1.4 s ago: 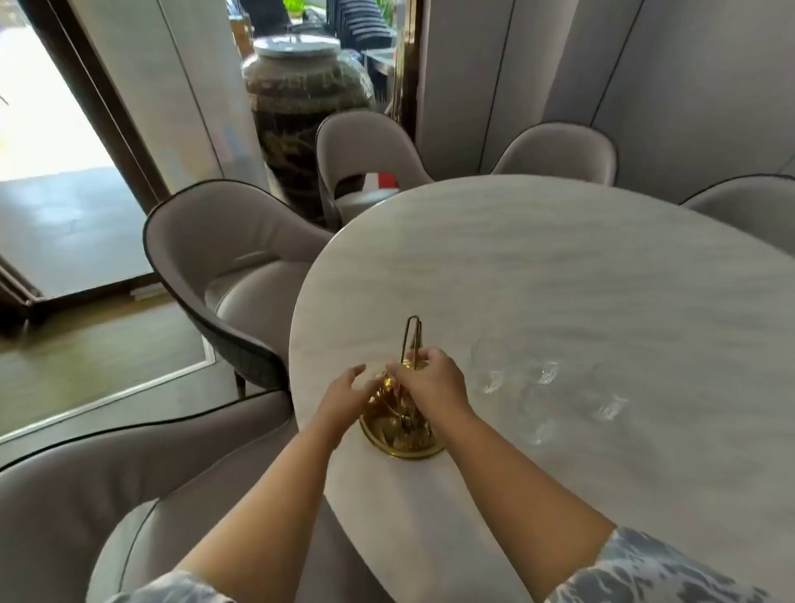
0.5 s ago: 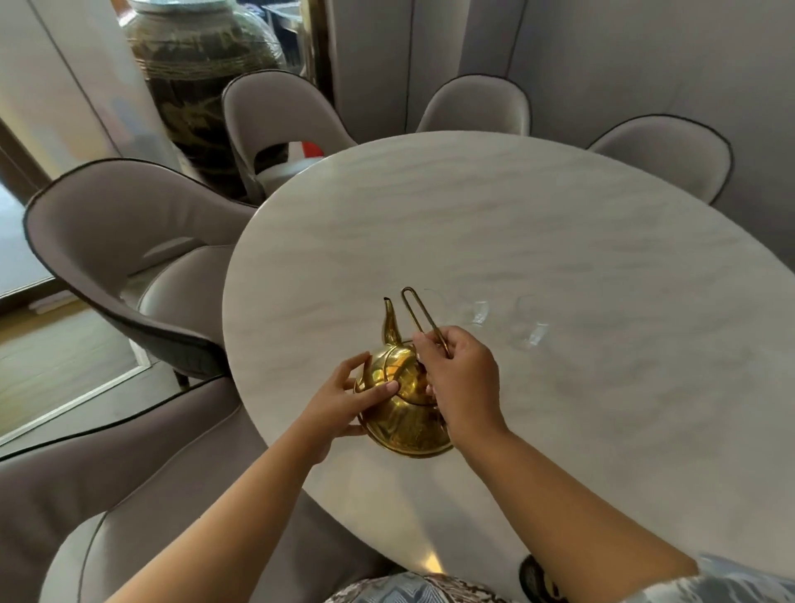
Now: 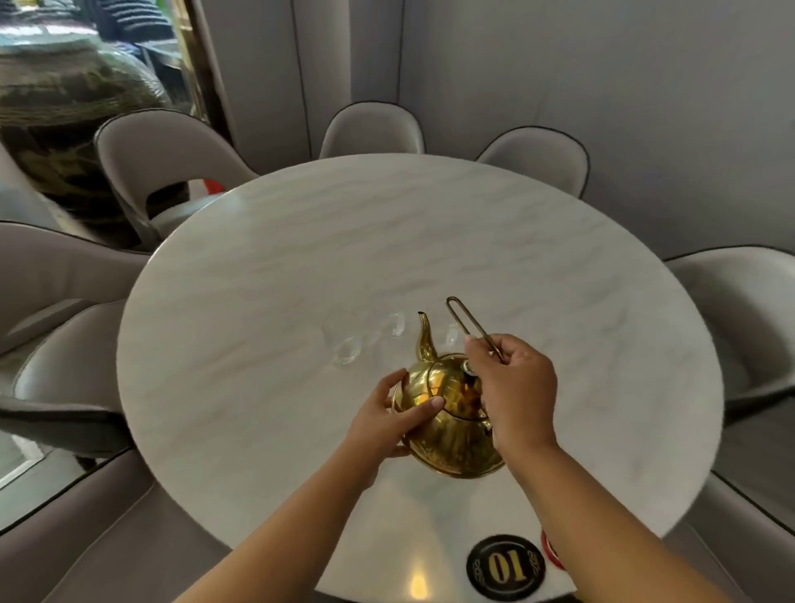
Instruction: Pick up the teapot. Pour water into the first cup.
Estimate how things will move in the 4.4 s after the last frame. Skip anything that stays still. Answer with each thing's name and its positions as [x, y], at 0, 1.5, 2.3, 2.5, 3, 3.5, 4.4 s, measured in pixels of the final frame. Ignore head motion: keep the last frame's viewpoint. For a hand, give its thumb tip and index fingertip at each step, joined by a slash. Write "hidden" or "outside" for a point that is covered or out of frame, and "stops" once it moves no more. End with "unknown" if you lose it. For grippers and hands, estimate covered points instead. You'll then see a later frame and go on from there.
gold metal teapot: [453, 416] [503, 358] [506, 358] [505, 357] [502, 357] [505, 359] [507, 362]
left hand: [440, 400]/[412, 372] [485, 335]/[463, 351] [486, 341]/[468, 331] [485, 339]/[468, 328] [483, 341]/[468, 332] [484, 342]/[469, 333] [489, 342]/[473, 336]
right hand: [469, 335]/[466, 357] [472, 272]/[490, 288] [480, 266]/[475, 259] stops

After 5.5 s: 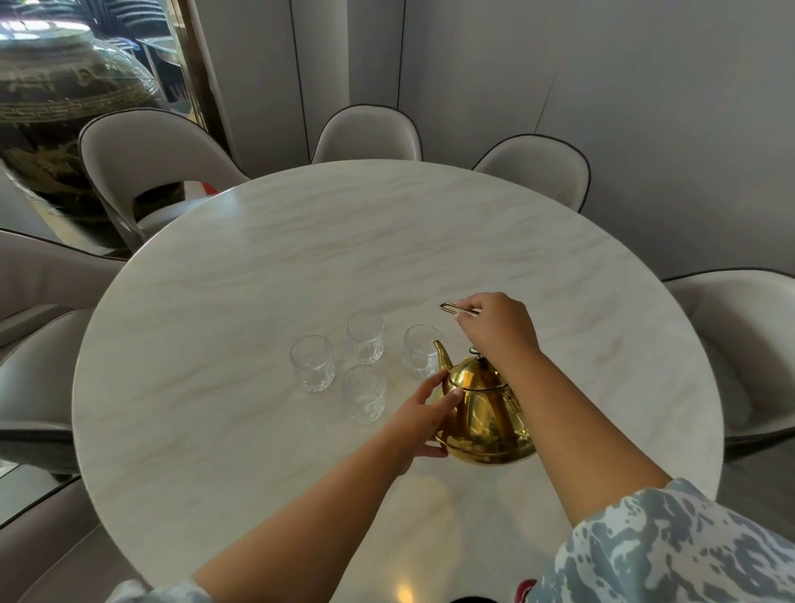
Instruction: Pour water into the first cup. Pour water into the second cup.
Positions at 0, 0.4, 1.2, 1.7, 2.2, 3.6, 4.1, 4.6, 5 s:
gold metal teapot: [483, 412] [475, 404] [433, 363] [435, 361] [436, 365] [436, 369] [437, 370] [437, 370] [435, 380]
left hand: [463, 391]/[451, 373] [461, 388]/[444, 366] [413, 349]/[398, 337] [413, 346]/[401, 337] [415, 350]/[403, 341] [410, 352]/[399, 343] [411, 352]/[401, 344] [411, 352]/[400, 343] [413, 361]/[399, 345]
right hand: [464, 307]/[461, 300] [464, 305]/[461, 292] [390, 270]/[386, 264] [391, 267]/[387, 262] [391, 270]/[386, 269] [386, 271]/[384, 272] [386, 272]/[384, 273] [386, 273]/[383, 271] [399, 277]/[397, 270]

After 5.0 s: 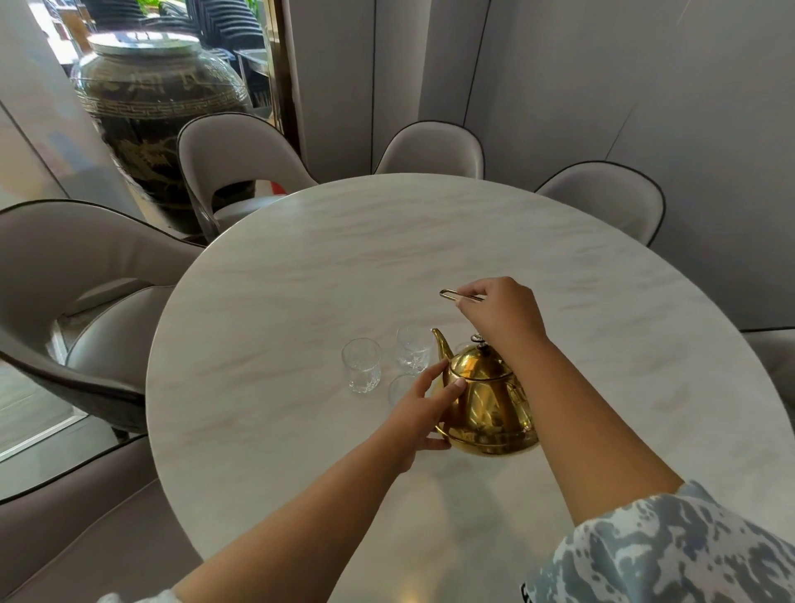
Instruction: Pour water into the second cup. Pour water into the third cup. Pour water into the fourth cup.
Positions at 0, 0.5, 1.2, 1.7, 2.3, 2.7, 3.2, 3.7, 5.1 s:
gold metal teapot: [486, 402] [491, 469] [474, 489] [472, 485] [474, 491] [476, 489] [472, 492] [469, 503] [403, 421]
left hand: [466, 379]/[452, 361] [470, 448]/[455, 418] [449, 461]/[440, 439] [446, 460]/[437, 438] [446, 464]/[439, 441] [447, 463]/[441, 440] [445, 465]/[438, 442] [446, 474]/[435, 440] [370, 392]/[372, 377]
right hand: [463, 294]/[460, 287] [472, 349]/[469, 335] [439, 359]/[435, 353] [434, 359]/[430, 352] [436, 363]/[430, 358] [440, 362]/[430, 357] [436, 364]/[430, 357] [453, 376]/[451, 361] [367, 301]/[374, 297]

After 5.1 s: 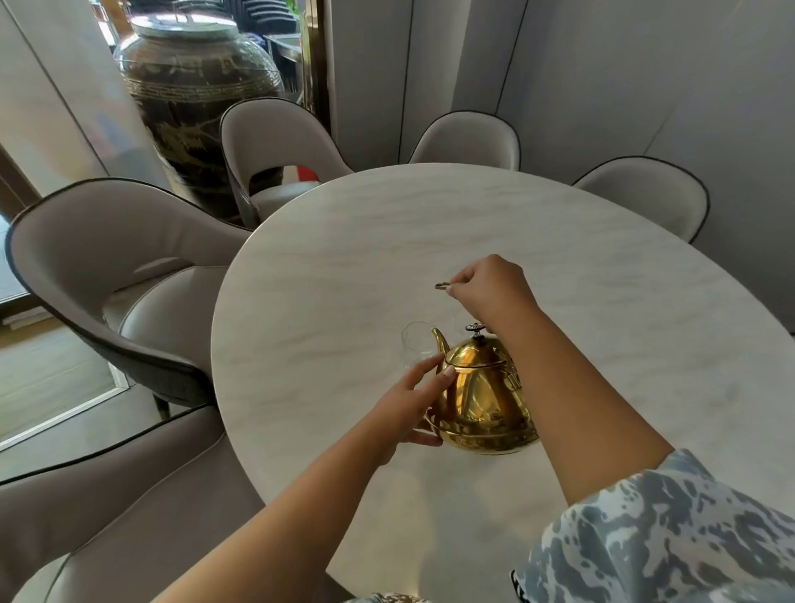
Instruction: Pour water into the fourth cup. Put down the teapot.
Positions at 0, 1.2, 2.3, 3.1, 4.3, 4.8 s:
gold metal teapot: [483, 398] [488, 387] [492, 387] [495, 387] [446, 415] [347, 384]
left hand: [453, 369]/[446, 356] [459, 359]/[453, 349] [465, 362]/[456, 353] [467, 362]/[457, 352] [416, 395]/[393, 360] [327, 372]/[311, 352]
right hand: [450, 282]/[453, 278] [450, 277]/[455, 281] [453, 279]/[457, 283] [453, 279]/[458, 284] [430, 302]/[442, 320] [340, 309]/[353, 331]

